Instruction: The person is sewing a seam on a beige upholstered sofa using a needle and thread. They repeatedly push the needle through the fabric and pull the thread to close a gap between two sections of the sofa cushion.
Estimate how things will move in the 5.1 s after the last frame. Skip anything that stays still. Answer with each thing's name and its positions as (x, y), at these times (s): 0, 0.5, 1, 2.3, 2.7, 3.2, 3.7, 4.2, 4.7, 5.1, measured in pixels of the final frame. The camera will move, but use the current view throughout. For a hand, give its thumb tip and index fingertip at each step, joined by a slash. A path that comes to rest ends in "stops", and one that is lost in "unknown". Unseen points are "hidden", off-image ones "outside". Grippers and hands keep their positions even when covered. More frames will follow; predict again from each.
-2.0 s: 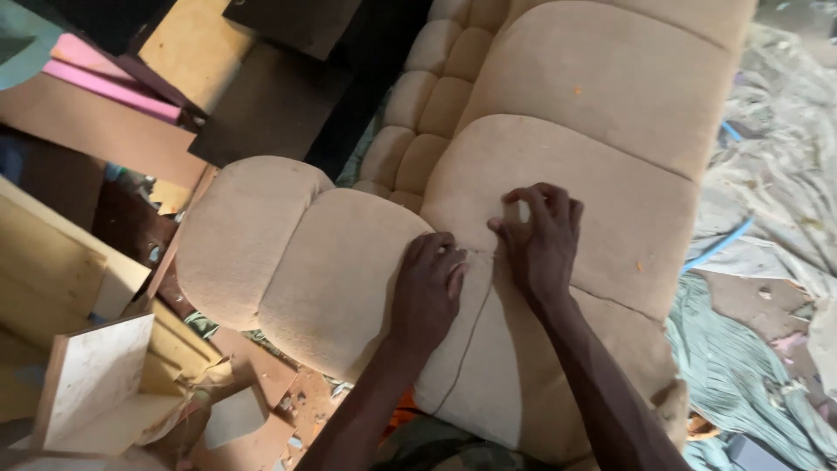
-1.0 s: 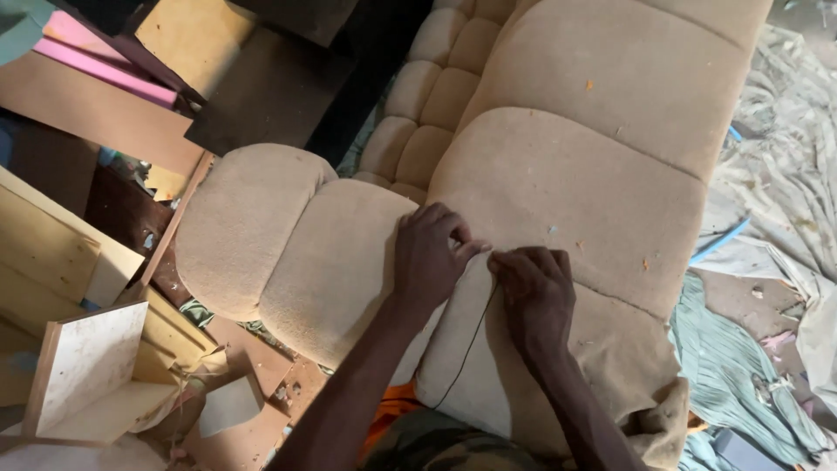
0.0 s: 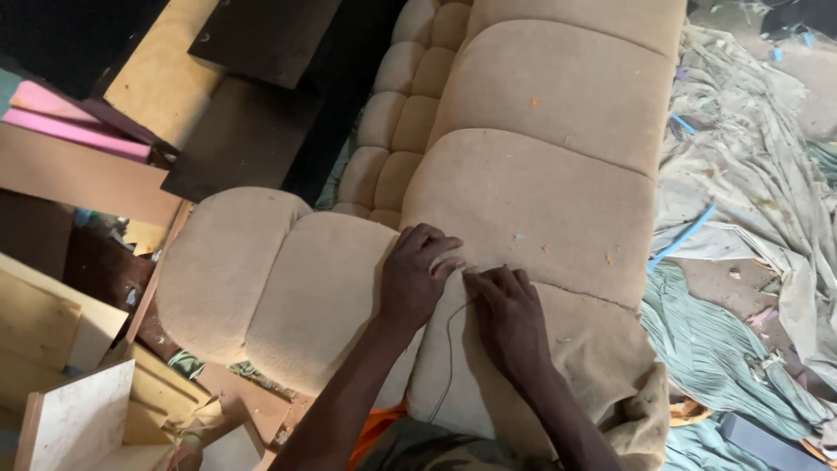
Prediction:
sewing needle with dark thread: (463, 268) (461, 254) (463, 262) (468, 274) (467, 277) (452, 265) (455, 281) (307, 256) (441, 262) (442, 256)
left hand: (461, 255)/(457, 245) (456, 251)/(454, 251) (456, 255)/(455, 250) (456, 259)/(456, 252) (459, 267)/(451, 269) (458, 253)/(449, 252) (454, 281)/(458, 267) (323, 272)/(308, 256) (459, 297)/(452, 272) (457, 292)/(453, 281)
right hand: (478, 294)/(466, 284) (471, 261)/(474, 274) (463, 303)/(463, 299) (481, 284)/(482, 286) (480, 275)/(474, 278) (459, 270)/(461, 260) (455, 325)/(461, 330) (548, 341)/(539, 326) (459, 255)/(486, 229) (458, 247)/(484, 229)

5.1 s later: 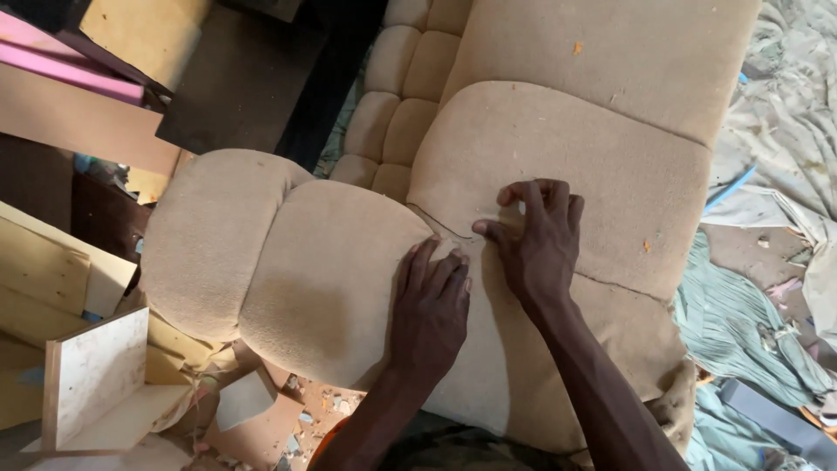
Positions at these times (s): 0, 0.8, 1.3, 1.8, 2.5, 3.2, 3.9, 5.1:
left hand: (470, 279)/(466, 264) (470, 242)/(436, 238) (477, 218)/(445, 220) (459, 218)/(445, 217) (457, 262)/(452, 267) (464, 254)/(456, 249) (467, 233)/(460, 237) (465, 201)/(463, 197)
right hand: (473, 225)/(505, 205) (478, 265)/(484, 257) (476, 258)/(482, 256) (483, 271)/(481, 267) (473, 241)/(485, 230) (469, 231)/(489, 230) (476, 236)/(490, 235) (475, 256)/(472, 247)

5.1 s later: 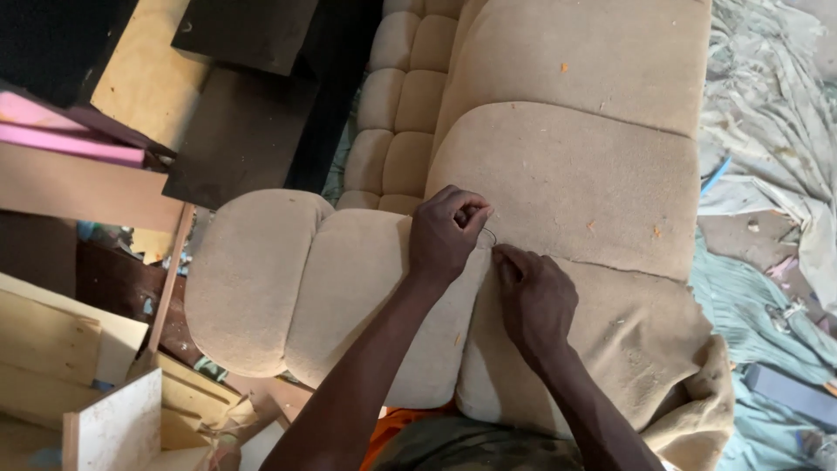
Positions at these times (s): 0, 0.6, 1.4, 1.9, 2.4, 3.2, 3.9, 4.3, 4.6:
left hand: (487, 210)/(485, 207) (488, 210)/(484, 205) (493, 241)/(486, 216) (489, 241)/(485, 218) (486, 230)/(485, 214) (465, 223)/(461, 210) (480, 260)/(471, 259) (478, 253)/(470, 249) (473, 254)/(467, 247)
right hand: (502, 261)/(497, 254) (496, 262)/(489, 252) (504, 261)/(490, 256) (504, 261)/(495, 254) (492, 266)/(490, 248) (485, 259)/(478, 270) (508, 276)/(503, 274) (508, 269)/(502, 262) (506, 262)/(504, 252)

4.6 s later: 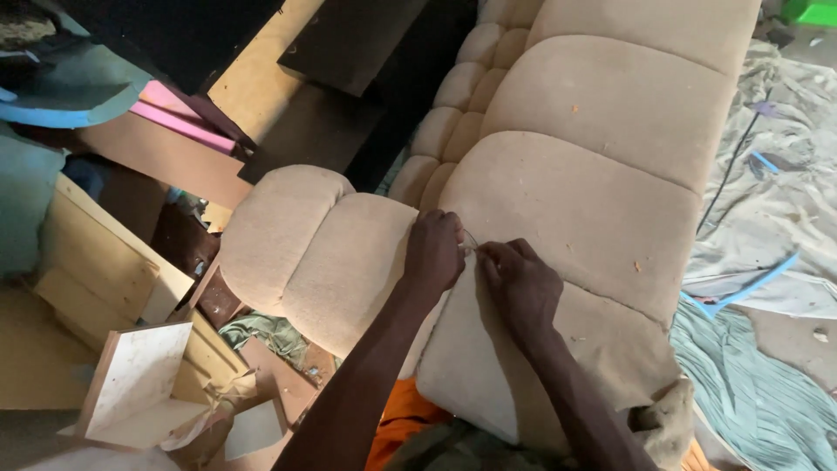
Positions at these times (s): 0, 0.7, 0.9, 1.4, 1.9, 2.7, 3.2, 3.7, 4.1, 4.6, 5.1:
sewing needle with dark thread: (469, 238) (471, 231) (470, 231) (476, 239) (482, 244) (476, 242) (467, 229) (450, 224) (452, 228) (460, 227) (466, 231)
left hand: (463, 251)/(458, 242) (465, 260)/(472, 246) (470, 272)/(474, 250) (471, 242)/(470, 247) (479, 240)/(473, 235) (472, 253)/(472, 235) (469, 254)/(467, 231) (437, 231)/(433, 225) (443, 229)/(436, 224) stops
right hand: (484, 255)/(485, 248) (489, 235)/(491, 233) (488, 238)/(490, 236) (490, 252)/(491, 241) (489, 269)/(480, 271) (494, 251)/(485, 246) (488, 244)/(492, 248) (486, 250)/(498, 250) (487, 257)/(493, 252) (486, 265)/(492, 261) (472, 278)/(480, 270)

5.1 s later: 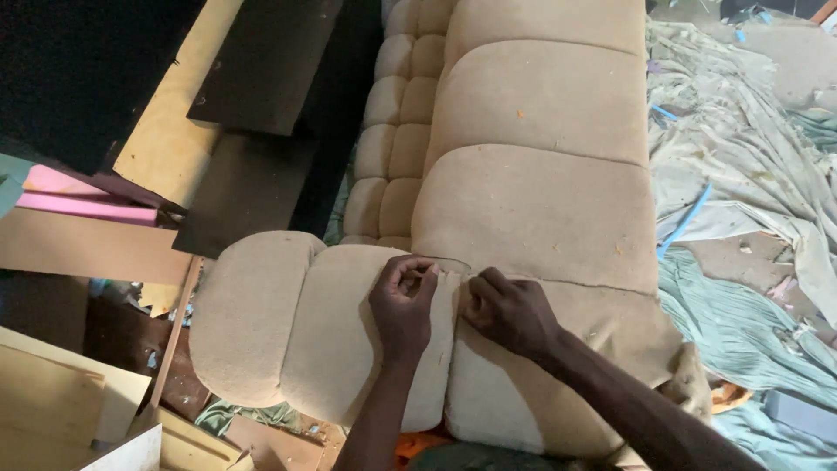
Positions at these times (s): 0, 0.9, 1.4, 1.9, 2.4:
left hand: (435, 269)/(430, 264) (439, 276)/(436, 274) (448, 276)/(440, 269) (454, 265)/(445, 264) (429, 264)/(418, 266)
right hand: (468, 304)/(475, 295) (465, 274)/(464, 276) (471, 287)/(473, 278) (473, 292)/(466, 287) (453, 288)/(466, 275)

